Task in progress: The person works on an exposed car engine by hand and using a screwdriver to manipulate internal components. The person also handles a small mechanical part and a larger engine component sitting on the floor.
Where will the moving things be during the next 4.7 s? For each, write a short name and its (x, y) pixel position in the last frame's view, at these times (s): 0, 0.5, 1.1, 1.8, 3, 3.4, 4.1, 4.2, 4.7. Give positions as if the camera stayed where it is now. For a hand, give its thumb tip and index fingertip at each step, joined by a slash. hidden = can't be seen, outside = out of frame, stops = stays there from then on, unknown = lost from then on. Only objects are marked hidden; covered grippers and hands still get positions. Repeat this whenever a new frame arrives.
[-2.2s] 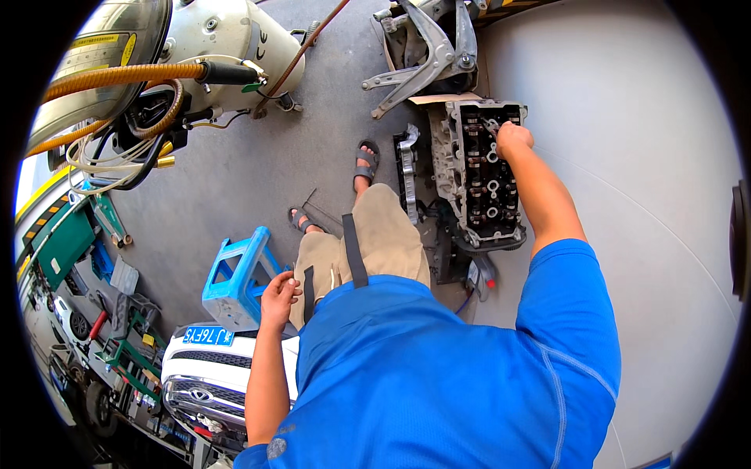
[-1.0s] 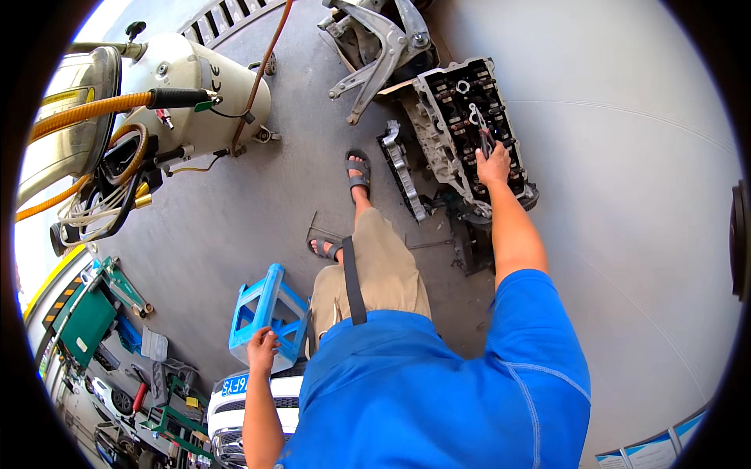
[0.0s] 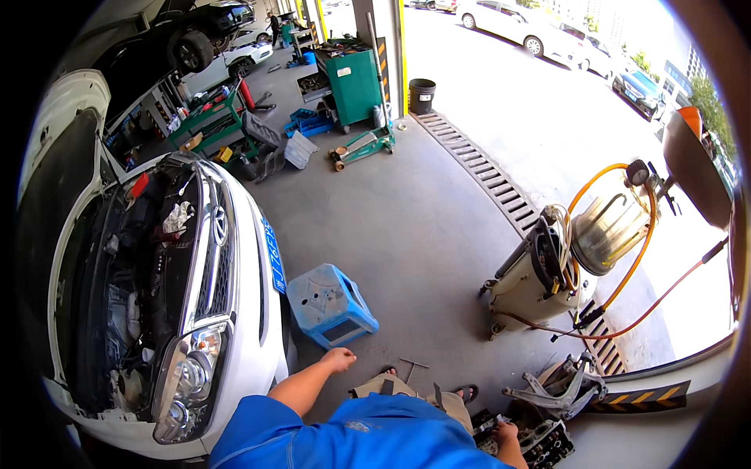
left hand: (357, 359)/(354, 361) (298, 407)/(300, 412) (334, 333)/(335, 339) (326, 229)/(327, 237) (281, 176)/(285, 179) (266, 190)/(270, 194) (249, 153)/(253, 156) (251, 148)/(255, 151) (260, 130)/(264, 132)
right hand: (498, 423)/(500, 423) (475, 355)/(477, 355) (482, 281)/(481, 284) (446, 188)/(450, 193) (308, 125)/(309, 124) (246, 129)/(247, 130) (146, 164)/(146, 167) (144, 170)/(145, 171) (164, 165)/(163, 173)

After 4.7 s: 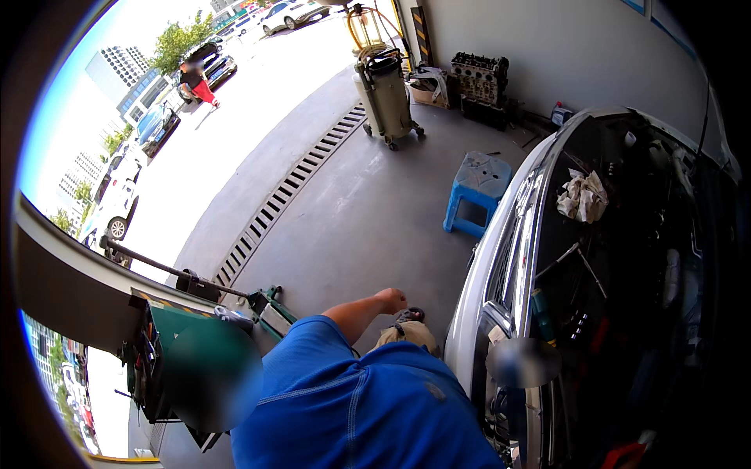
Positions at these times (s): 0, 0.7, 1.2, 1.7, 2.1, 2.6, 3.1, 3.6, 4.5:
small metal rocker arm: hidden hidden (436, 188) (385, 99) (407, 65) (446, 40) (518, 47) (597, 66) (683, 177)
left hand: (406, 306)/(404, 306) (389, 282)/(386, 283) (377, 187)/(383, 192) (381, 100)/(387, 105) (402, 63)/(404, 67) (441, 38)/(443, 39) (515, 45)/(515, 48) (597, 67)/(599, 70) (699, 149)/(700, 152)
right hand: (623, 418)/(625, 411) (592, 364)/(606, 365) (441, 186)/(441, 185) (390, 97)/(388, 96) (410, 65)/(410, 65) (448, 40)/(449, 42) (519, 45)/(520, 48) (598, 66)/(599, 70) (682, 174)/(682, 178)

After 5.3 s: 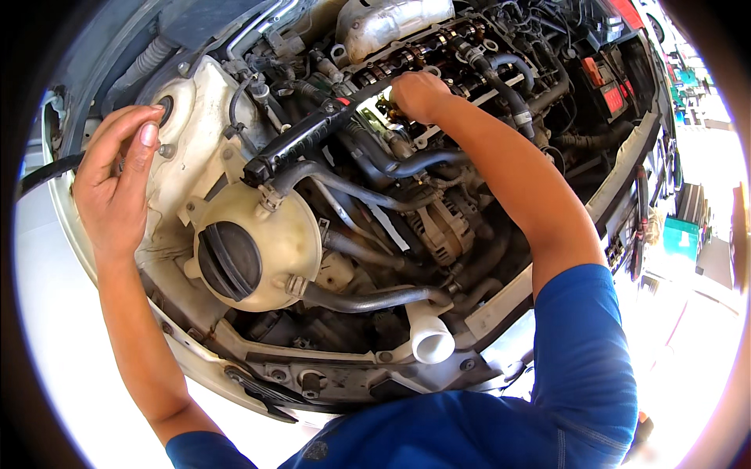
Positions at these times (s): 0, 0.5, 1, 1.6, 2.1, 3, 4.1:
left hand: (146, 130)/(150, 110) (150, 142)/(154, 123) (143, 148)/(145, 132) (75, 201)/(78, 160) outside outside unknown
right hand: (403, 99)/(402, 97) (398, 101)/(396, 99) (391, 113)/(396, 102) (606, 410)/(608, 376) (620, 413)/(627, 394) (677, 269)/(678, 258) unknown

